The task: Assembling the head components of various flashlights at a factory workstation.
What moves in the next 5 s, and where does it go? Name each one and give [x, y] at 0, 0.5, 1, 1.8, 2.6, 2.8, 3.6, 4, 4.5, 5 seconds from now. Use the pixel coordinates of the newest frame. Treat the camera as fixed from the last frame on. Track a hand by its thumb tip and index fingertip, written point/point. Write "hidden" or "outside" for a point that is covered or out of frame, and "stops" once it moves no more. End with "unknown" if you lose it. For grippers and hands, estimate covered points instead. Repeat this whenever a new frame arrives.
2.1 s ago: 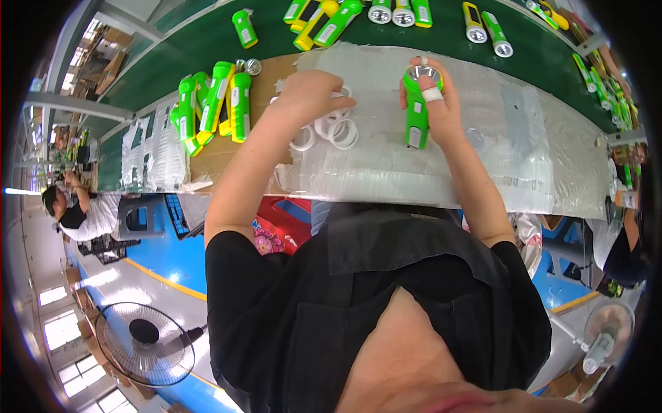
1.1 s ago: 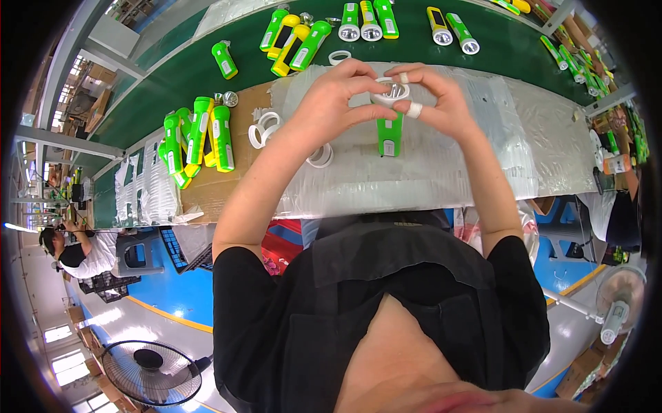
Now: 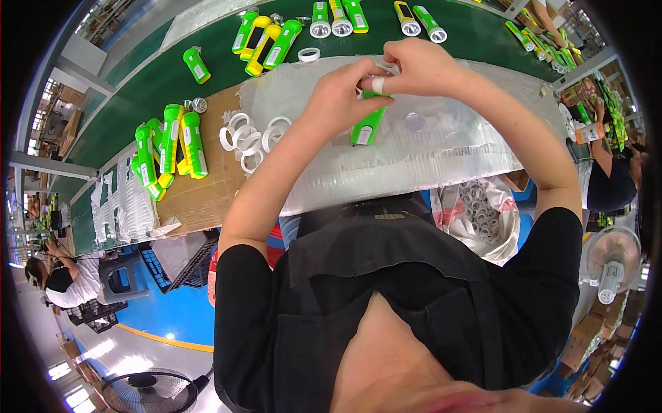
green and yellow flashlight: [370, 116] [373, 115] [374, 117] [375, 117] [371, 171] [328, 81] [255, 33] stops
green and yellow flashlight: [355, 13] [355, 13] [355, 13] [355, 13] [355, 13] [355, 13] [402, 19] [422, 87] [409, 177] [446, 172]
white plastic ring: [381, 74] [380, 78] [384, 75] [384, 78] [355, 138] [291, 68] [250, 46] stops
white plastic ring: [308, 55] [308, 55] [308, 55] [308, 55] [308, 55] [308, 55] [322, 59] [316, 100] stops
left hand: [389, 102]/[378, 78] [393, 97]/[380, 74] [394, 99]/[384, 74] [395, 100]/[375, 78] [382, 153]/[393, 123] [300, 55]/[300, 41] [320, 69]/[319, 60] [315, 103]/[314, 91] [386, 120]/[401, 119] [411, 133]/[409, 108]
right hand: [375, 88]/[398, 67] [379, 90]/[387, 65] [390, 82]/[401, 65] [377, 81]/[384, 65] [362, 207]/[360, 190] [339, 89]/[333, 90] outside/[388, 3] [396, 63]/[403, 56] [379, 143]/[370, 133] [450, 139]/[432, 128]

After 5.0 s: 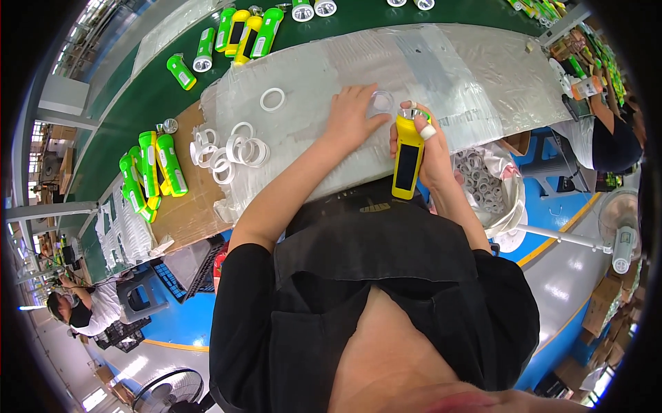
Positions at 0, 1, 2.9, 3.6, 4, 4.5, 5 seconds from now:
green and yellow flashlight: [409, 155] [392, 144] [321, 95] [330, 95] [338, 105] [339, 96] [341, 104]
white plastic ring: [272, 99] [272, 99] [298, 60] [332, 57] [332, 68] [341, 60] [341, 68]
clear round lens: [381, 101] [360, 92] hidden hidden hidden hidden hidden
left hand: [383, 112]/[376, 86] [365, 104]/[363, 75] [305, 83]/[302, 63] [344, 86]/[332, 59] [345, 91]/[332, 69] [354, 79]/[339, 57] [354, 86]/[337, 65]
right hand: [419, 113]/[401, 103] [389, 109]/[375, 98] [312, 69]/[300, 56] [346, 65]/[332, 38] [345, 84]/[335, 60] [344, 69]/[370, 50] [339, 79]/[358, 55]

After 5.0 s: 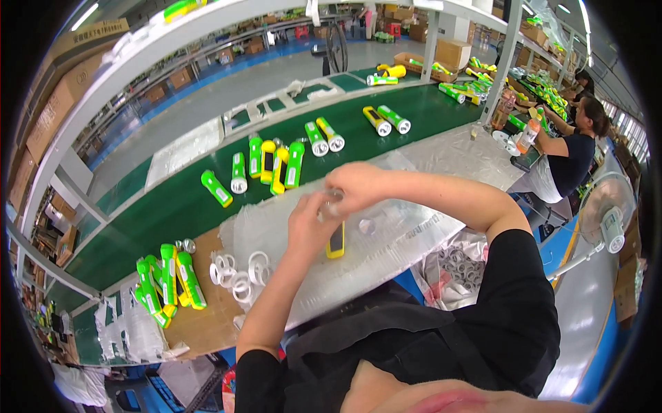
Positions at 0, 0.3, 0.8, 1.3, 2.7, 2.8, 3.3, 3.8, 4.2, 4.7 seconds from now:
green and yellow flashlight: [335, 230] [334, 225] [325, 230] [255, 203] [233, 179] stops
green and yellow flashlight: [294, 165] [294, 165] [294, 165] [297, 157] [372, 236] [370, 246] [399, 259] [410, 260] [391, 256] [370, 253]
white plastic ring: [332, 201] [331, 192] [310, 205] [223, 193] [238, 189] stops
clear round lens: hidden hidden hidden hidden [374, 218] [374, 218] [374, 218] [369, 225] [359, 226] [342, 228]
left hand: [343, 215]/[329, 200] [344, 203]/[330, 189] [329, 207]/[316, 197] [228, 184]/[228, 180] [322, 206]/[331, 204] [326, 217]/[338, 216] [365, 228]/[361, 207] [365, 237]/[363, 216] [339, 247]/[337, 226] [346, 238]/[341, 216]
right hand: [332, 210]/[342, 189] [329, 199]/[341, 180] [310, 246]/[318, 230] [298, 170]/[308, 169] [329, 239]/[332, 227] [331, 245]/[328, 234] [375, 242]/[364, 236] [389, 245]/[377, 240] [380, 244]/[370, 236] [372, 236]/[358, 231]

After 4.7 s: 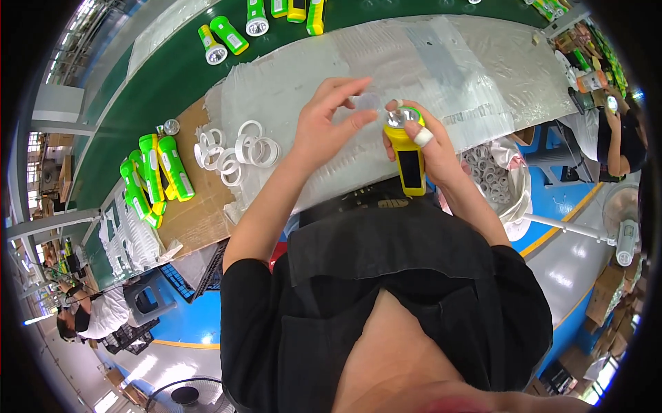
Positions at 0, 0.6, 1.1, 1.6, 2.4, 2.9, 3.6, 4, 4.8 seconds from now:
green and yellow flashlight: [408, 153] [347, 165] [310, 106] [311, 105] [324, 107] [332, 108] [344, 104] [337, 110] [314, 131]
white plastic ring: [250, 131] [250, 131] [250, 132] [255, 81] [326, 67] [337, 67] [349, 62] [339, 67] [287, 92]
clear round lens: [367, 101] [334, 86] [304, 74] [303, 75] hidden hidden hidden hidden hidden
left hand: [369, 113]/[366, 84] [334, 129]/[350, 106] [254, 155]/[250, 127] [265, 105]/[250, 97] [334, 98]/[321, 66] [358, 91]/[337, 65] [363, 82]/[343, 59] [359, 83]/[336, 59] [327, 102]/[301, 79]
right hand: [407, 119]/[388, 107] [343, 123]/[325, 116] [304, 77]/[295, 61] [302, 81]/[293, 65] [341, 78]/[332, 51] [359, 77]/[347, 53] [350, 78]/[351, 43] [335, 72]/[358, 41] [316, 167]/[315, 150]

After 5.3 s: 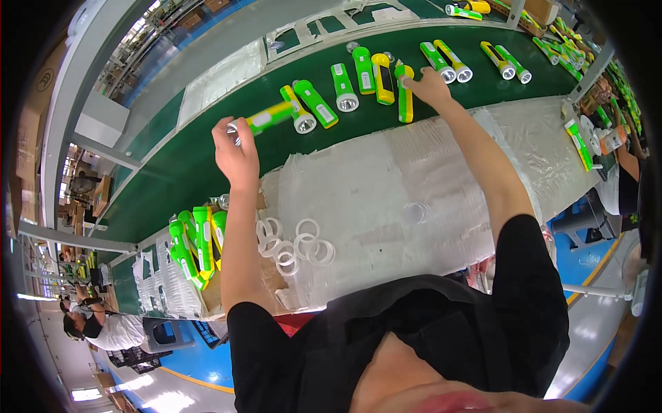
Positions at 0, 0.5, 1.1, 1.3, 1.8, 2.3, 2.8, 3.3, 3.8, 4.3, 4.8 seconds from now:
green and yellow flashlight: [263, 120] [288, 142] stops
green and yellow flashlight: [404, 93] [415, 106] [404, 307] [413, 311] [452, 274] [418, 291] [367, 268] [364, 233] [367, 234] [378, 240] [382, 234]
white plastic ring: [235, 132] [286, 159] stops
white plastic ring: hidden hidden [311, 236] [311, 236] [311, 236] [311, 236] [313, 205] [316, 177] [344, 189] [375, 189] [385, 187]
clear round lens: [416, 213] [416, 213] [414, 210] [413, 209] [412, 206] [403, 238] [366, 216] [360, 190] hidden hidden hidden
left hand: [246, 121]/[235, 121] [318, 120]/[304, 104] [381, 241]/[395, 224] [404, 259]/[421, 240] [413, 214]/[405, 185] [398, 250]/[408, 226] [334, 232]/[320, 200] [325, 195]/[312, 168] [352, 212]/[345, 191] [384, 219]/[374, 191] [397, 209]/[379, 188]
right hand: [396, 79]/[414, 77] [405, 78]/[403, 70] [385, 259]/[376, 237] [398, 262]/[383, 240] [460, 221]/[441, 208] [405, 246]/[391, 228] [363, 222]/[352, 204] [350, 200]/[343, 180] [352, 203]/[342, 183] [393, 200]/[384, 174] [393, 209]/[391, 180]

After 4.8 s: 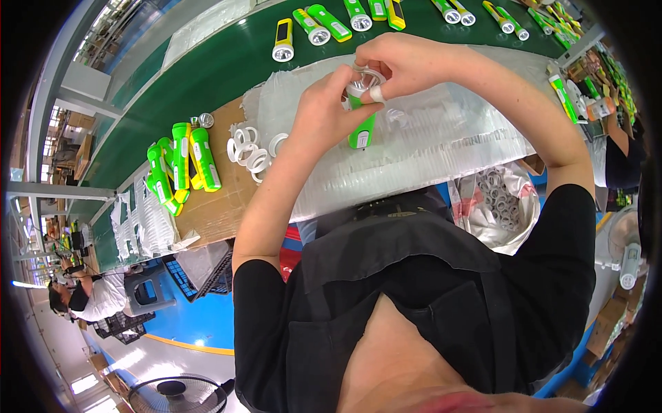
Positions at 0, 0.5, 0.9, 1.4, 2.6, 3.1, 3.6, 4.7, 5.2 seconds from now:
green and yellow flashlight: [362, 117] [365, 119] [365, 119] [366, 119] [259, 25] [282, 34] stops
green and yellow flashlight: [395, 12] [395, 12] [395, 12] [395, 12] [407, 9] [435, 18] [424, 106] [453, 160] [402, 168]
white plastic ring: [365, 82] [365, 78] [365, 76] [366, 78] [235, 40] [278, 50] stops
clear round lens: hidden hidden hidden hidden [398, 128] hidden hidden [390, 122] [384, 126]
left hand: [378, 106]/[359, 82] [380, 100]/[360, 78] [380, 98]/[356, 78] [382, 99]/[358, 78] [253, 32]/[240, 32] [321, 37]/[314, 29] [360, 65]/[373, 66] [387, 129]/[385, 105] [374, 134]/[386, 112]
right hand: [373, 101]/[372, 77] [363, 85]/[380, 66] [367, 82]/[389, 66] [363, 85]/[392, 65] [398, 8]/[412, 4] outside/[420, 3] [381, 109]/[393, 82] [429, 127]/[419, 116] [385, 134]/[375, 125]

